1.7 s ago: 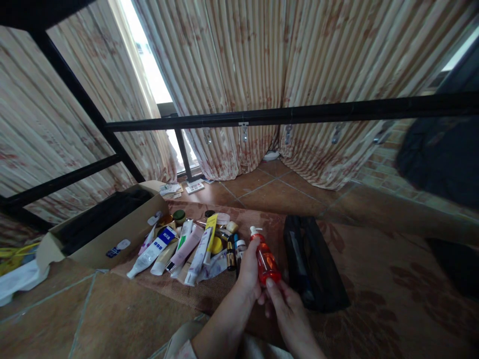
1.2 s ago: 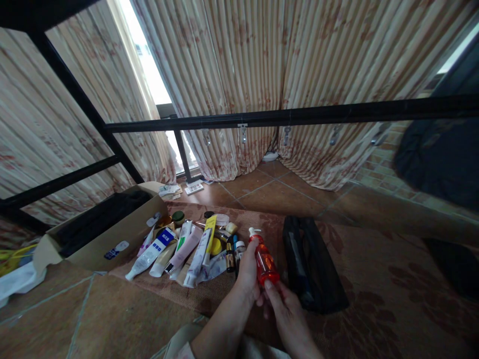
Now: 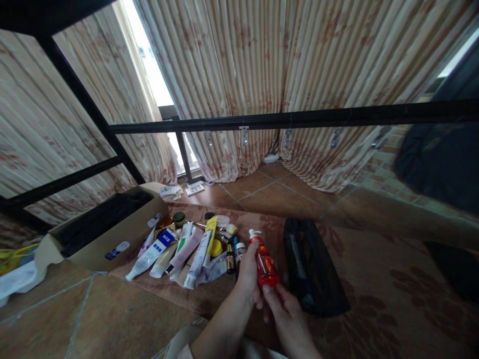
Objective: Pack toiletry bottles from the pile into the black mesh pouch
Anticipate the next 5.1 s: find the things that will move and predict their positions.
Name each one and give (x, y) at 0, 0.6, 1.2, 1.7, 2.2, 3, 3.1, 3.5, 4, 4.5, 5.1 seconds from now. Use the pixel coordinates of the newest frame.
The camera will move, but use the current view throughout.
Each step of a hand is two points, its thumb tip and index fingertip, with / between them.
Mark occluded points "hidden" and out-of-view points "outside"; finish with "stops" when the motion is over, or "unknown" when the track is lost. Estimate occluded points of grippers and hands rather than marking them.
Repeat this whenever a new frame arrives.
left hand: (257, 239)/(265, 253) (257, 239)/(265, 253) (257, 239)/(265, 253) (256, 239)/(265, 252) (255, 240)/(265, 252) (257, 239)/(266, 253) (257, 239)/(266, 253) (260, 237)/(269, 246) (248, 231)/(268, 248) (251, 233)/(269, 245) (260, 238)/(272, 246)
right hand: (265, 282)/(258, 293) (264, 282)/(258, 295) (264, 283)/(257, 293) (263, 283)/(256, 293) (263, 283)/(256, 293) (263, 283)/(256, 294) (263, 284)/(257, 295) (262, 285)/(256, 291) (259, 289)/(257, 284) (256, 299)/(258, 284) (262, 289)/(266, 277)

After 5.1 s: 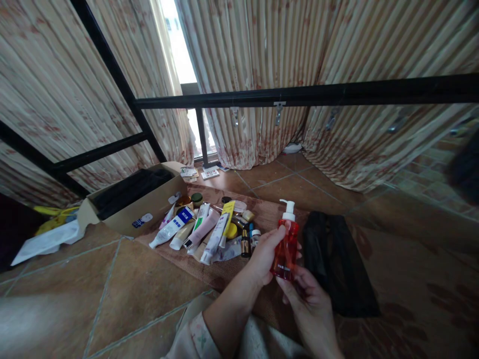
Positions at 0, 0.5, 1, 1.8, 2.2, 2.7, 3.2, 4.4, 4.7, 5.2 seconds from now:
left hand: (284, 225)/(294, 236) (288, 227)/(292, 236) (291, 230)/(293, 236) (293, 233)/(295, 237) (296, 235)/(297, 239) (296, 236)/(295, 240) (297, 237)/(297, 241) stops

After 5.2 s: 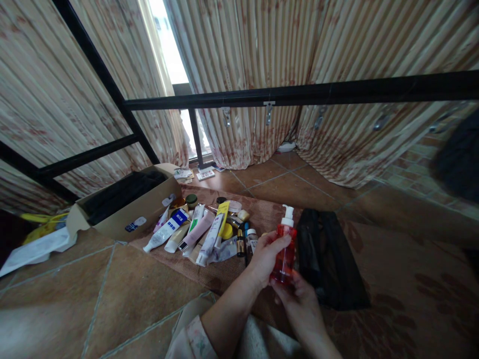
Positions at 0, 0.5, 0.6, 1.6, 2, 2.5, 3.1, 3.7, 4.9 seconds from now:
red pump bottle: (285, 251) (285, 252) (284, 252) (282, 252) (279, 251) (277, 249) (271, 245) (271, 237) (325, 244)
left hand: (292, 236)/(292, 241) (292, 235)/(291, 240) (291, 234)/(291, 239) (282, 227)/(288, 239) (281, 227)/(285, 240) (276, 226)/(283, 242) (266, 224)/(280, 235) (273, 226)/(273, 222) (347, 256)/(334, 239)
right hand: (272, 276)/(274, 271) (272, 276)/(273, 271) (271, 277)/(273, 271) (270, 278)/(270, 271) (267, 277)/(268, 270) (279, 273)/(271, 282) (291, 268)/(274, 285) (328, 292)/(321, 295) (362, 266)/(352, 251)

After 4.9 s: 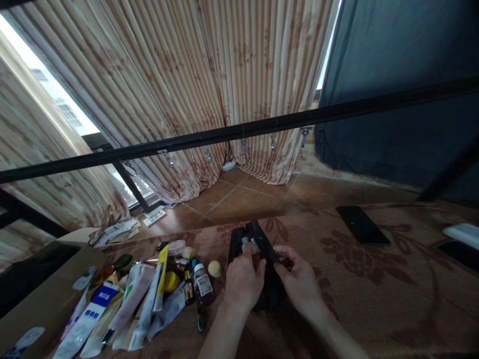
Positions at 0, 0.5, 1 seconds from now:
left hand: (265, 259)/(256, 247) (234, 254)/(234, 247) (252, 278)/(246, 259)
right hand: (276, 262)/(269, 251) (273, 253)/(274, 249) (267, 263)/(273, 256)

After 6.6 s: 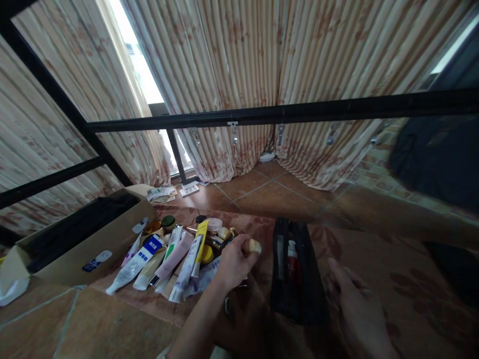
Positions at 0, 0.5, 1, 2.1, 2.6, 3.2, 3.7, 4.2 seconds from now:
small pale yellow jar: (253, 247) (265, 255) (266, 258) (266, 258) (266, 258) (266, 257) (266, 257) (263, 255)
left hand: (256, 255)/(255, 242) (265, 267)/(265, 238) (275, 279)/(272, 248) (272, 277)/(270, 247) (273, 277)/(270, 247) (271, 275)/(269, 248) (271, 273)/(270, 246) (263, 258)/(269, 243)
right hand: (329, 261)/(337, 289) (324, 262)/(328, 280) (324, 262)/(328, 281) (324, 263)/(326, 279) (323, 263)/(324, 277) (322, 263)/(327, 281) (320, 263)/(322, 278) (319, 262)/(322, 278)

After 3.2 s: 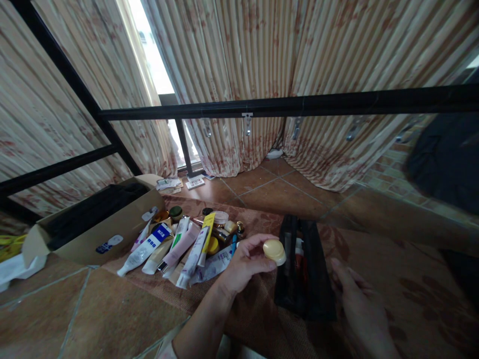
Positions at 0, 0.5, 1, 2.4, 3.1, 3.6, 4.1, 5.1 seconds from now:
small pale yellow jar: (275, 251) (274, 252) (271, 249) (262, 247) (263, 248) (264, 248) (264, 247) (291, 253)
left hand: (279, 269)/(278, 242) (279, 267)/(279, 240) (272, 252)/(278, 238) (270, 242)/(271, 243) (255, 232)/(271, 242) (260, 234)/(270, 245) (269, 240)/(270, 245) (292, 259)/(292, 236)
right hand: (331, 261)/(334, 279) (328, 261)/(329, 276) (327, 260)/(329, 277) (327, 261)/(327, 273) (326, 261)/(333, 282) (327, 260)/(331, 280) (326, 260)/(329, 279) (341, 261)/(348, 289)

